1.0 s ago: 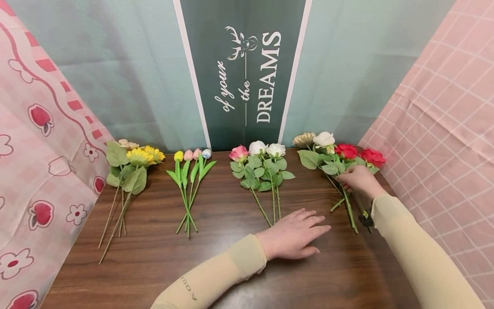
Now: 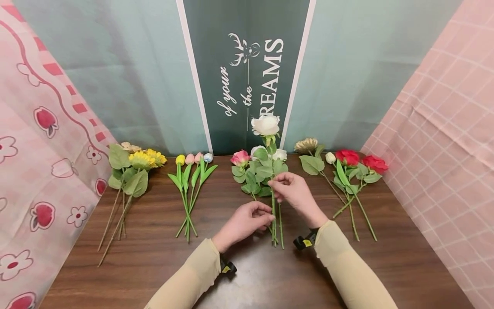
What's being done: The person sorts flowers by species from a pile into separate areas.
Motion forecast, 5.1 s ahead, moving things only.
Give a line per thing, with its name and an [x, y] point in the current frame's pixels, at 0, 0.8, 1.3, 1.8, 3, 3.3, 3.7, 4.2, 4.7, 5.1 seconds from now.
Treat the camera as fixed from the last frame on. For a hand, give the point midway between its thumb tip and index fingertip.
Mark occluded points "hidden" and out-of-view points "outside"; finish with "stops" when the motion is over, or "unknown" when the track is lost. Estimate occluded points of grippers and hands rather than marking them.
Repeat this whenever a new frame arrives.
white rose: [271, 166] [267, 169] [258, 170] [250, 178] stops
white tulip: [346, 181] [346, 181] [346, 181] [346, 181] [346, 181] [346, 181] [355, 184] [348, 179] [279, 177] [266, 173]
left hand: [278, 217] [273, 221] [267, 216] [257, 216] [331, 237] [345, 253] [344, 254] [326, 236] [285, 216] [278, 220]
right hand: [276, 184] [271, 186] [271, 185] [285, 188] [368, 189] [365, 192] [364, 192] [353, 185] [287, 185] [271, 183]

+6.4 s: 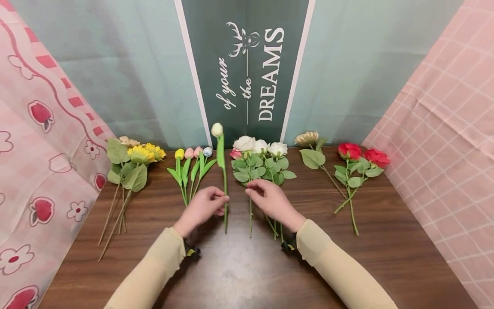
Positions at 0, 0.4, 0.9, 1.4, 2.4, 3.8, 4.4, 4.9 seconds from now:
white tulip: [223, 168] [190, 176] [197, 175] stops
beige sunflower: [319, 162] [319, 162] [319, 162] [319, 162] [320, 165] [253, 166] [255, 166] [239, 163]
left hand: [231, 201] [201, 201] [198, 202] [246, 205] [328, 250] [269, 187] [265, 184] [243, 182]
right hand: [250, 189] [225, 202] [234, 203] [297, 176] [344, 185] [270, 201] [264, 207] [256, 209]

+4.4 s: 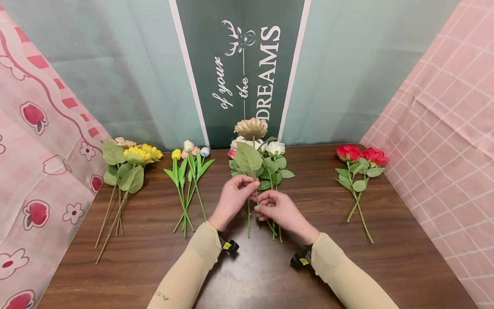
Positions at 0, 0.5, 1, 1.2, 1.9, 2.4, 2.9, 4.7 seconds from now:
beige sunflower: [252, 166] [236, 164] [115, 174] [107, 181] [119, 187] stops
left hand: [263, 184] [240, 182] [128, 189] [119, 196] [127, 206] [126, 197] [212, 195] unknown
right hand: [261, 207] [254, 209] [213, 214] [198, 216] [204, 221] [223, 209] [288, 181] [374, 200]

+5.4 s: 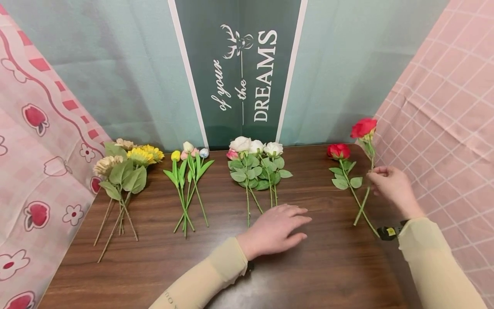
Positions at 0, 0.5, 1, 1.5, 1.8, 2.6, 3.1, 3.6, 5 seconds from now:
red rose: [372, 166] [293, 163] [276, 165] [278, 167] [274, 170] [280, 170] stops
red rose: [347, 181] [347, 181] [347, 181] [347, 181] [347, 181] [347, 181] [347, 181] [350, 181] [258, 165]
left hand: [315, 229] [287, 205] [279, 209] [277, 206] [270, 206] [300, 230] [336, 222] [341, 225] [262, 207]
right hand: [376, 175] [295, 175] [281, 175] [282, 174] [278, 175] [306, 178] [363, 182] [361, 194] [267, 175]

